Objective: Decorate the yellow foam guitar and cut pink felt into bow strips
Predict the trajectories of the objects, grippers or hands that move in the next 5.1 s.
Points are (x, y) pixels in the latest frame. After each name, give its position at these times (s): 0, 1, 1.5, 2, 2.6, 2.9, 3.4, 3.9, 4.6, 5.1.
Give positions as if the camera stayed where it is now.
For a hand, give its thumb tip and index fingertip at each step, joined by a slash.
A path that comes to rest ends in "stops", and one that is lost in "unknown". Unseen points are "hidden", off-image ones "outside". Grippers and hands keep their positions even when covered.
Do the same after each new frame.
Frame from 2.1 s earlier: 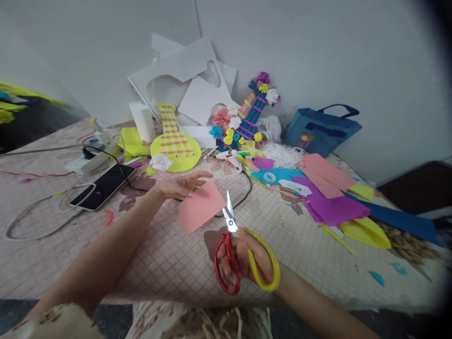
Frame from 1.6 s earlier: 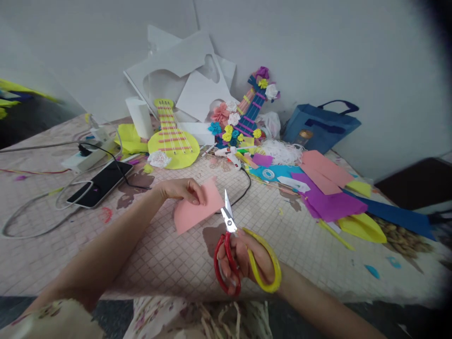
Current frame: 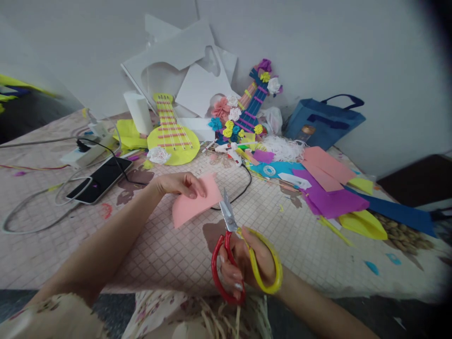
left hand: (195, 201)/(204, 197) (194, 200)/(203, 197) (194, 201)/(204, 198) (195, 202)/(204, 199) (194, 202)/(204, 199) (196, 205)/(206, 202) (196, 205)/(206, 202) (196, 205)/(207, 202) (199, 208)/(209, 206) (198, 208)/(209, 207)
right hand: (240, 226)/(225, 257) (241, 228)/(232, 261) (243, 227)/(228, 262) (242, 225)/(231, 259) (244, 227)/(234, 261) (243, 225)/(228, 261) (242, 224)/(230, 257) (244, 225)/(231, 259) (244, 223)/(230, 257) (244, 226)/(236, 260)

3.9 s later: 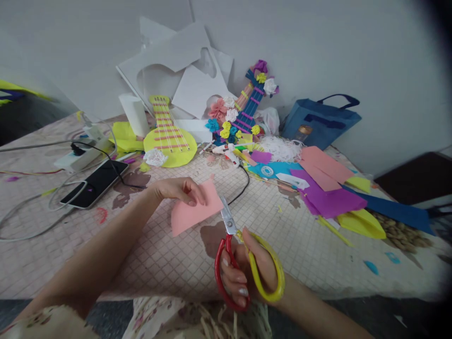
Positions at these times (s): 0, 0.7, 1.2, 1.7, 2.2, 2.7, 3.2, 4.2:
folded pink sheet: (197, 207) (198, 211) (198, 212) (200, 215) (199, 215) (200, 218) (200, 220) (200, 222)
left hand: (193, 208)/(204, 205) (196, 211)/(206, 208) (195, 211)/(206, 209) (197, 216)/(208, 215) (196, 218)/(208, 215) (198, 219)/(209, 219) (199, 222)/(211, 220) (201, 224)/(212, 224)

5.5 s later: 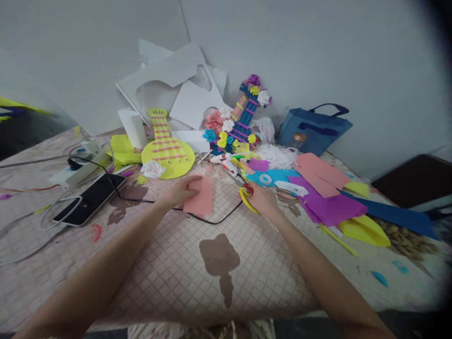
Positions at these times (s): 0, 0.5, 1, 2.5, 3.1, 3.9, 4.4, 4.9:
scissors with red and yellow handles: (246, 192) (268, 193) (274, 191) stops
folded pink sheet: (200, 196) (199, 193) (203, 197) (210, 190) (216, 194) (218, 198) (216, 202) (216, 207)
left hand: (199, 192)/(202, 178) (201, 188)/(202, 180) (205, 193)/(209, 185) (197, 179)/(194, 181) (210, 188)/(207, 188) (206, 188)/(210, 188) (217, 198)/(212, 196) (215, 195)/(209, 199)
right hand: (238, 194)/(248, 190) (265, 196)/(270, 189) (273, 186)/(278, 188) (232, 183)/(237, 189) (226, 190)/(228, 194) (233, 195)/(229, 194) (227, 191)/(225, 193) (222, 196)/(226, 202)

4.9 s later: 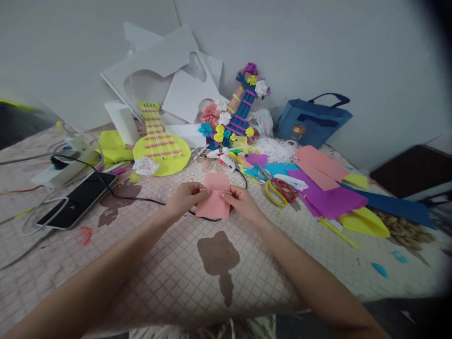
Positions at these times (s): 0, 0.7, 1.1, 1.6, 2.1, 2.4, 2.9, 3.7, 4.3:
folded pink sheet: (213, 204) (215, 209) (218, 204) (220, 205) (220, 202) (221, 201) (219, 200) (220, 200) (214, 192)
left hand: (212, 192)/(206, 197) (214, 192)/(203, 204) (216, 200)/(206, 202) (214, 187)/(211, 199) (219, 200)/(215, 203) (218, 199)/(214, 204) (218, 195)/(213, 201) (221, 197)/(215, 204) (212, 192)/(209, 198)

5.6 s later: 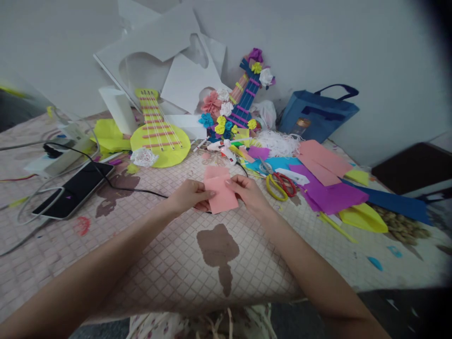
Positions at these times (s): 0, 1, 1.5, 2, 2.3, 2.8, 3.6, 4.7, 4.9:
folded pink sheet: (221, 194) (223, 197) (219, 193) (210, 199) (206, 206) (207, 193) (212, 196) (213, 186) (211, 183)
left hand: (221, 196)/(215, 199) (218, 189)/(214, 197) (214, 183)/(210, 191) (212, 183)/(208, 188) (213, 190)/(203, 194) (200, 165)/(207, 177) (213, 192)/(207, 194) (214, 185)/(212, 185) (212, 183)/(211, 181)
right hand: (227, 181)/(232, 188) (228, 179)/(232, 187) (223, 184)/(230, 192) (217, 195)/(226, 201) (211, 202)/(221, 206) (218, 190)/(221, 198) (220, 188)/(222, 193) (220, 188)/(226, 193) (240, 177)/(242, 183)

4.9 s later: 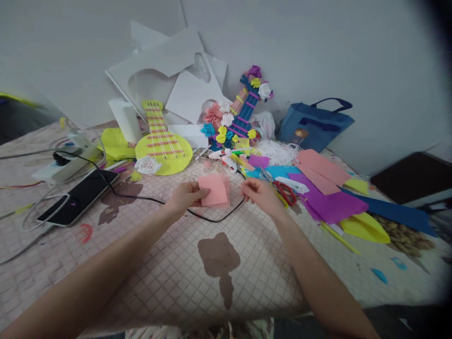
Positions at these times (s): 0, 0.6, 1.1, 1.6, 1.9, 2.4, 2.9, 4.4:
scissors with red and yellow handles: (280, 190) (275, 190) (276, 184) (242, 201) (249, 196) (251, 194) (250, 195) (245, 197)
folded pink sheet: (213, 191) (208, 185) (197, 174) (209, 185) (221, 201) (223, 207) (222, 209) (218, 196)
left hand: (213, 191)/(212, 190) (205, 186)/(208, 183) (196, 175)/(197, 173) (207, 184)/(209, 183) (221, 203)/(220, 203) (223, 209)/(222, 210) (220, 195)/(218, 197) (217, 197)/(216, 194)
right hand: (240, 186)/(242, 191) (274, 195)/(282, 191) (276, 192)/(272, 188) (230, 199)/(232, 202) (233, 193)/(237, 194) (234, 193)/(241, 192) (232, 195)/(239, 193) (227, 200)/(235, 196)

